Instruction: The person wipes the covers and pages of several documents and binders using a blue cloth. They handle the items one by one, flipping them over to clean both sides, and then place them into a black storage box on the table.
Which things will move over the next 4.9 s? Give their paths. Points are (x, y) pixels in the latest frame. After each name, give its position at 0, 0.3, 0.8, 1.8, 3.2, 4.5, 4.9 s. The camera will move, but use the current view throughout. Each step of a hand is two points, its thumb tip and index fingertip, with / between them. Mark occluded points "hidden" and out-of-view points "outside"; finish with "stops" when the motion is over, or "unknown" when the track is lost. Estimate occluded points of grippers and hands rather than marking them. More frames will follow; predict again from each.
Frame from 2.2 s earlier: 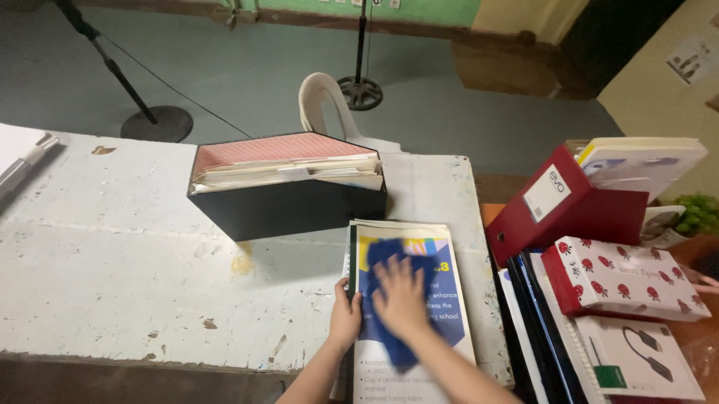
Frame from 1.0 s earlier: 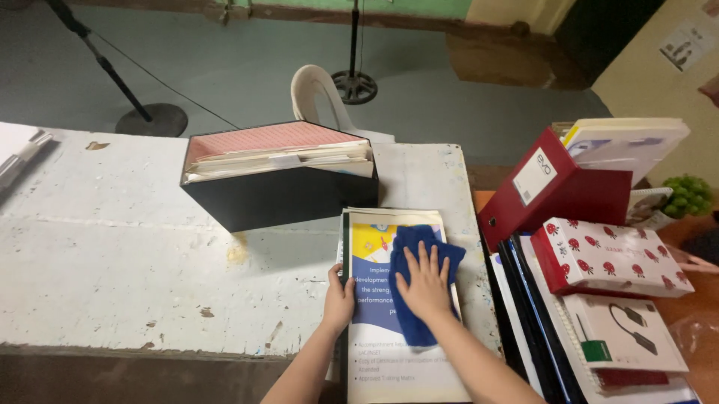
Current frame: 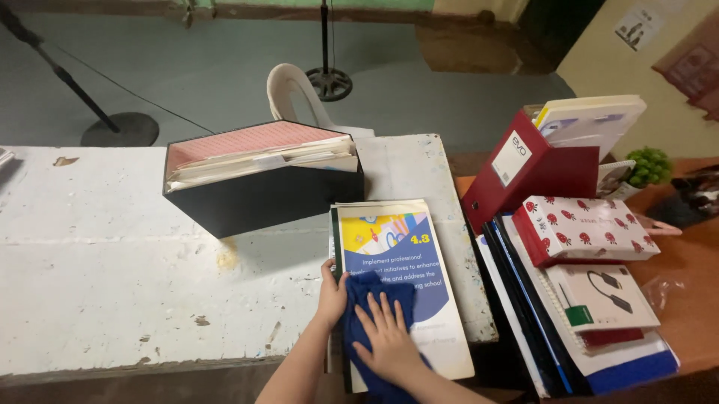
blue cloth: (382, 331) (422, 303) (378, 328) (405, 238) (407, 309) (381, 318) (420, 319)
left hand: (344, 272)/(336, 262) (348, 274)/(340, 259) (343, 275)/(335, 261) (342, 270)/(335, 258) (343, 270)/(335, 257) (349, 276)/(340, 252) (387, 269)/(380, 250)
right hand: (354, 343)/(357, 307) (398, 294)/(405, 266) (357, 332)/(356, 301) (386, 224)/(391, 202) (387, 308)/(384, 278) (336, 333)/(367, 284) (398, 296)/(407, 260)

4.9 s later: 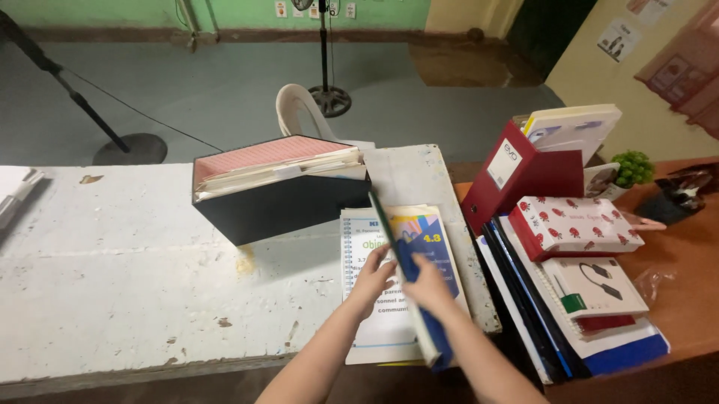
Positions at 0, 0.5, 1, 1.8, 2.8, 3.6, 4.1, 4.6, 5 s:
blue cloth: (427, 309) (496, 268) (466, 303) (430, 282) (403, 238) (397, 251) (418, 244) (406, 278) (391, 323)
booklet with blue and yellow 4.3 cover: (411, 278) (441, 265) (396, 288) (392, 288) stops
left hand: (396, 260)/(388, 244) (377, 269)/(392, 280) (362, 270)/(350, 268) (357, 281)/(345, 275) (352, 280)/(338, 271) (345, 276)/(343, 269) (342, 275)/(339, 268) stops
right hand: (405, 288)/(412, 255) (472, 274)/(477, 244) (446, 286)/(459, 273) (429, 274)/(428, 262) (372, 239)/(376, 217) (363, 249)/(373, 241) (394, 233)/(401, 211) (380, 274)/(372, 249) (359, 324)/(356, 292)

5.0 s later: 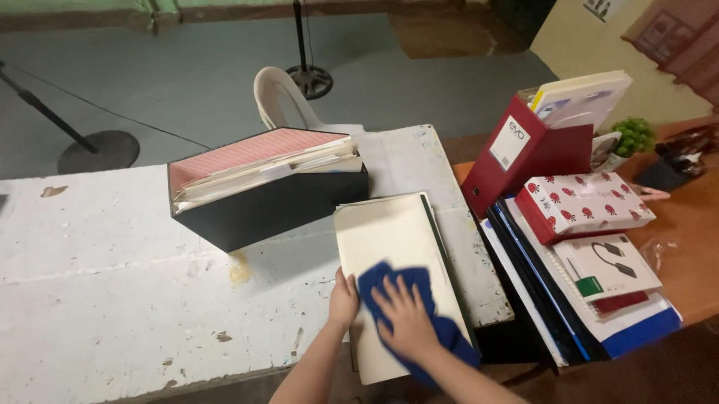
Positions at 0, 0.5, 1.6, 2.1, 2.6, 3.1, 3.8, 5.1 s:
blue cloth: (411, 318) (439, 291) (386, 245) (398, 253) (426, 307) (446, 299) (379, 262) (478, 273)
booklet with blue and yellow 4.3 cover: (399, 283) (399, 283) (399, 283) (399, 283) (399, 283) (399, 283) (399, 283) (416, 252)
left hand: (350, 276)/(344, 267) (350, 276)/(345, 267) (355, 272)/(349, 264) (352, 271)/(348, 261) (351, 271)/(348, 263) (353, 273)/(348, 265) (350, 272)/(346, 264) (461, 252)/(455, 227)
right hand: (378, 322)/(372, 289) (417, 288)/(411, 259) (356, 248)/(349, 225) (367, 255)/(364, 227) (403, 325)/(388, 295) (417, 305)/(413, 273) (349, 264)/(342, 239) (457, 272)/(461, 240)

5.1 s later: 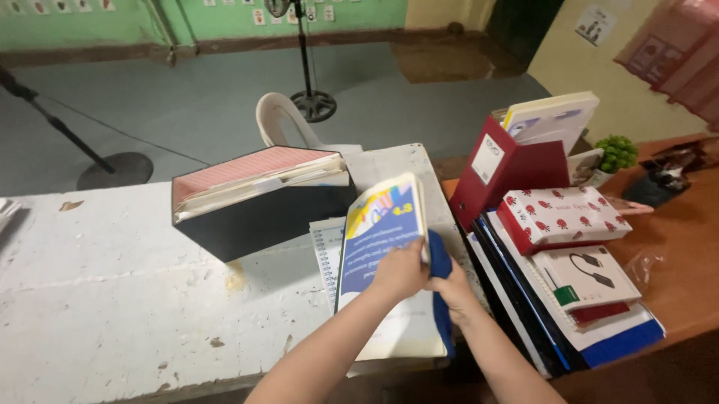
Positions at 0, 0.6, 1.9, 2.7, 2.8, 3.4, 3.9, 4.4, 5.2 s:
blue cloth: (442, 286) (455, 327) (407, 272) (312, 238) (296, 233) (264, 227) (268, 226) (268, 226) (250, 196)
booklet with blue and yellow 4.3 cover: (390, 267) (389, 294) (389, 293) (391, 268) stops
white spiral-bound KRAs Objective 4.6 booklet: hidden hidden hidden hidden hidden hidden (252, 185) (251, 177) (240, 172)
left hand: (424, 265)/(420, 241) (352, 291)/(330, 280) (341, 286)/(326, 267) (231, 216)/(230, 197) (227, 215)/(227, 197) (217, 198)/(223, 196) (216, 197)/(223, 187) (236, 192)/(228, 180) (214, 185)/(218, 180)
right hand: (421, 285)/(426, 254) (426, 305)/(426, 279) (374, 299)/(366, 270) (301, 231)/(284, 214) (280, 226)/(266, 209) (248, 214)/(243, 193) (251, 215)/(247, 191) (253, 217)/(248, 188) (244, 190)/(244, 153)

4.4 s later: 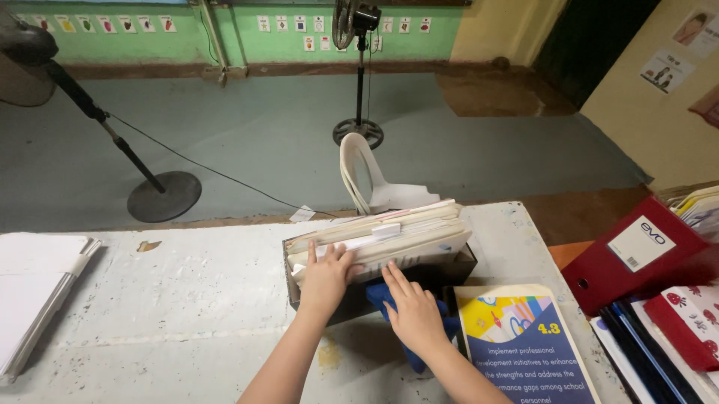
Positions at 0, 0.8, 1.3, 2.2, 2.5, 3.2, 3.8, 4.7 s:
blue cloth: (408, 320) (409, 294) (441, 276) (579, 378) outside outside (564, 361) outside
white spiral-bound KRAs Objective 4.6 booklet: (382, 252) (388, 255) (387, 253) (489, 310) (523, 385) outside outside outside
left hand: (361, 267)/(351, 252) (349, 265)/(353, 259) (331, 268)/(312, 264) (461, 342)/(440, 321) (499, 384)/(475, 364) (501, 397)/(477, 374) (507, 401)/(476, 365) (476, 384)/(457, 355)
right hand: (387, 304)/(384, 269) (396, 282)/(407, 242) (429, 261)/(427, 240) (579, 325)/(590, 314) (594, 396)/(600, 384) (665, 400)/(672, 381) (533, 368)/(536, 333) outside

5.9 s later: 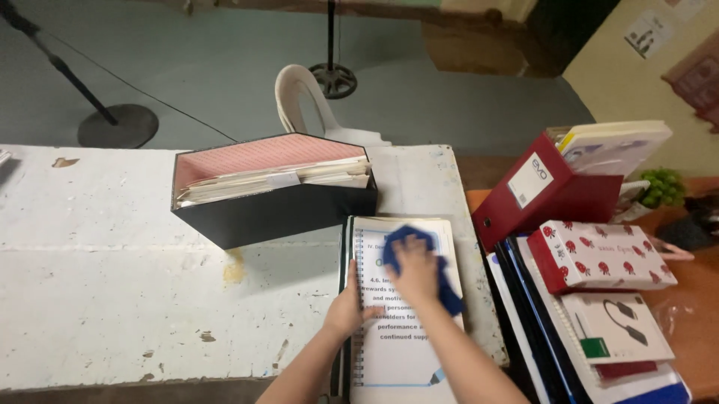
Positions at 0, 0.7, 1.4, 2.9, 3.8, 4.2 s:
blue cloth: (420, 265) (391, 272) (416, 322) (451, 299) (442, 338) (454, 252)
left hand: (389, 312)/(350, 260) (385, 314)/(355, 265) (366, 286)/(360, 262) (370, 286)/(364, 265) stops
right hand: (386, 264)/(396, 240) (360, 282)/(362, 253) (382, 341)/(377, 305) (424, 309)/(429, 278) (421, 368)/(408, 327) (426, 257)/(437, 234)

